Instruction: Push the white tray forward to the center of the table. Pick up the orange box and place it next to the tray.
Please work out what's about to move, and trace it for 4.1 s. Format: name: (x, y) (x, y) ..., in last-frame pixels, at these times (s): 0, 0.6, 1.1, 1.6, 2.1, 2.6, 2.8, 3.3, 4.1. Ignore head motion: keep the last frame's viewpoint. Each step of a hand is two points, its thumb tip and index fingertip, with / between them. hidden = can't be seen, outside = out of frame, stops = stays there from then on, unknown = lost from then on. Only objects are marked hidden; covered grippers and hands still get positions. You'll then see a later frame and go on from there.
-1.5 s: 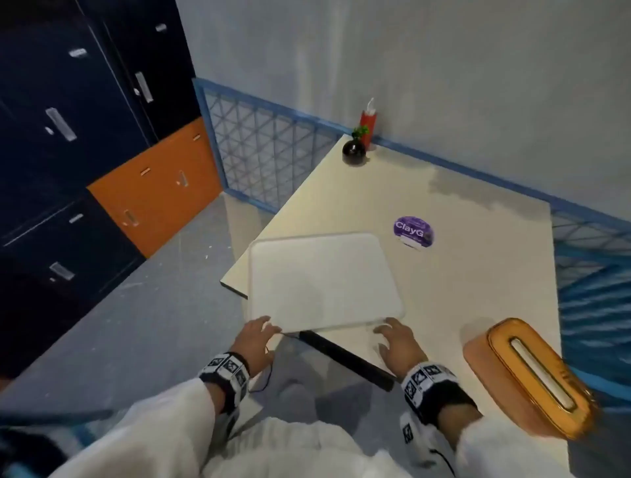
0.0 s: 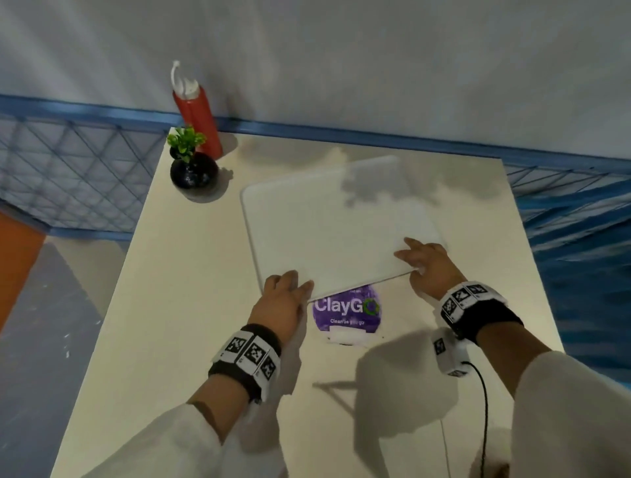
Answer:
white rectangular tray: (337, 229) (340, 209) (331, 201) stops
orange tissue box: outside outside outside outside outside outside outside (544, 249) (498, 196)
left hand: (299, 302)/(310, 280) (279, 268)/(294, 257) (272, 254)/(279, 248) (281, 299)/(289, 281) outside outside (583, 456)/(540, 421) (536, 211)/(507, 213) (460, 188)/(449, 182)
right hand: (419, 276)/(397, 255) (387, 268)/(391, 245) (367, 259)/(378, 241) (400, 312)/(400, 299) outside outside outside (593, 272)/(584, 276) (541, 208)/(544, 205)

